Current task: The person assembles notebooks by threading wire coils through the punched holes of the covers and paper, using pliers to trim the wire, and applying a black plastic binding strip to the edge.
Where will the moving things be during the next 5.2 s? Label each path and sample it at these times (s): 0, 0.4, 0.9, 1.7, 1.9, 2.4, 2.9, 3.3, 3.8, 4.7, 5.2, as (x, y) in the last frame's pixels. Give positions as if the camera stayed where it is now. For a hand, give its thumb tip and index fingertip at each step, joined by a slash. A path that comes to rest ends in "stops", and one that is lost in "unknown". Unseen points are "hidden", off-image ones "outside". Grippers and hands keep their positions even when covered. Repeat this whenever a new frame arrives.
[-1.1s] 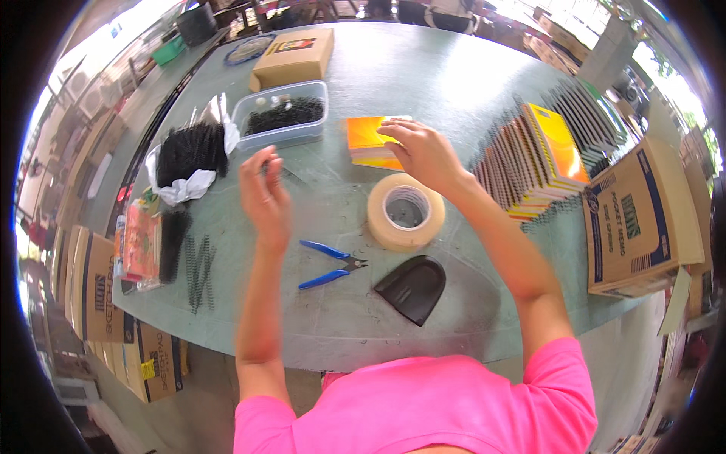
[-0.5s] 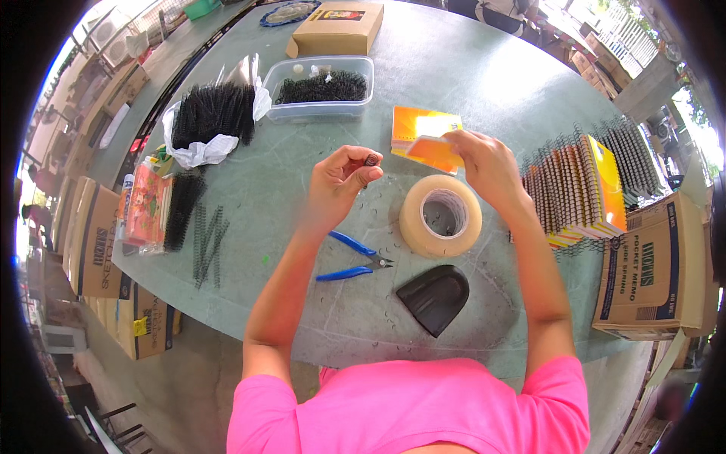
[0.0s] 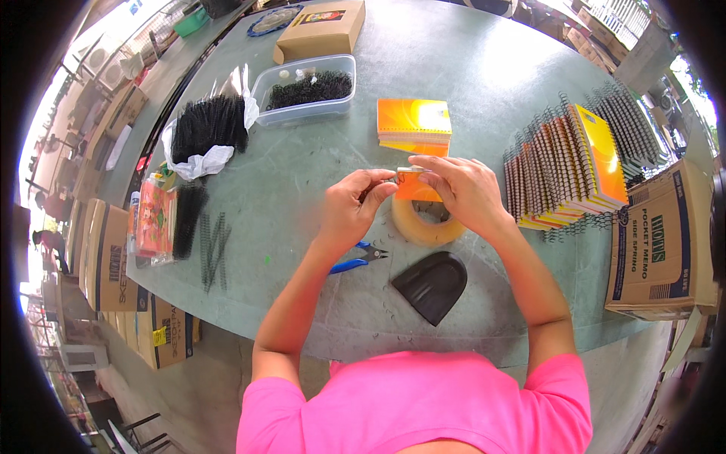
orange and yellow pocket notebook: (424, 185) (429, 187) (432, 193) (442, 190) (444, 185) (443, 189) (454, 190) (432, 186) (404, 186) (609, 154) (602, 151)
black wire coil: (377, 182) (379, 177) (336, 184) (417, 181) (426, 171) (426, 172) (427, 173) (427, 174) (407, 174) (592, 143) (586, 151)
black rounded rubber pad: (431, 286) (431, 286) (431, 286) (384, 177) (395, 186) (412, 179) (435, 170) (428, 284) stops
left hand: (391, 184)/(387, 172) (397, 173)/(386, 167) (400, 186)/(390, 174) (374, 186)/(387, 153) (379, 172)/(390, 141) (402, 170)/(406, 134) (416, 152)/(417, 114) (442, 236)/(450, 211) (467, 198)/(472, 183) (410, 178)/(416, 163) (341, 198)/(339, 191)
right hand: (424, 179)/(416, 161) (421, 181)/(415, 174) (408, 180)/(412, 170) (452, 201)/(448, 186) (449, 196)/(445, 180) (437, 200)/(431, 182) (437, 201)/(425, 183) (451, 186)/(442, 173) (449, 196)/(445, 198) (591, 185)/(603, 155) (552, 178)/(558, 142)

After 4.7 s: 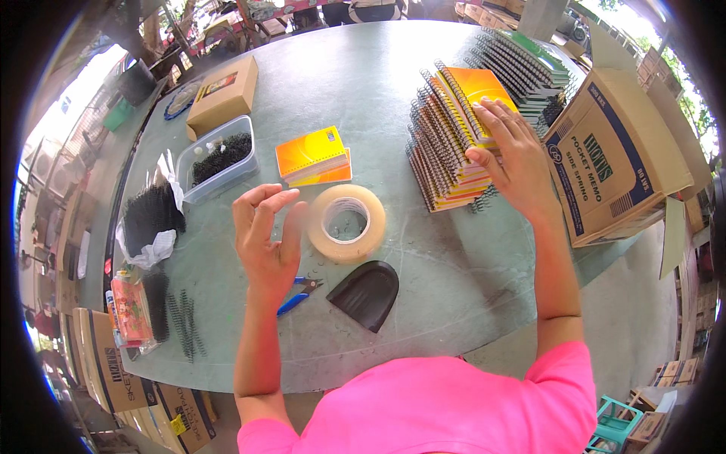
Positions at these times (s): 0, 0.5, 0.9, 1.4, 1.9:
orange and yellow pocket notebook: (484, 100) (465, 102) stops
black wire coil: (458, 100) (435, 112) stops
orange and yellow pocket notebook: (310, 151) (310, 151) (318, 146) (333, 202) (337, 216)
black wire coil: hidden hidden hidden (188, 292) (239, 245)
left hand: (295, 208)/(291, 194) (263, 244)/(260, 239) (201, 312)/(196, 312) (205, 303)/(193, 295) (233, 257)/(241, 256)
right hand: (479, 138)/(481, 105) (416, 152)/(405, 118) (327, 163)/(321, 156) (346, 187)/(336, 180) (325, 211)/(320, 202)

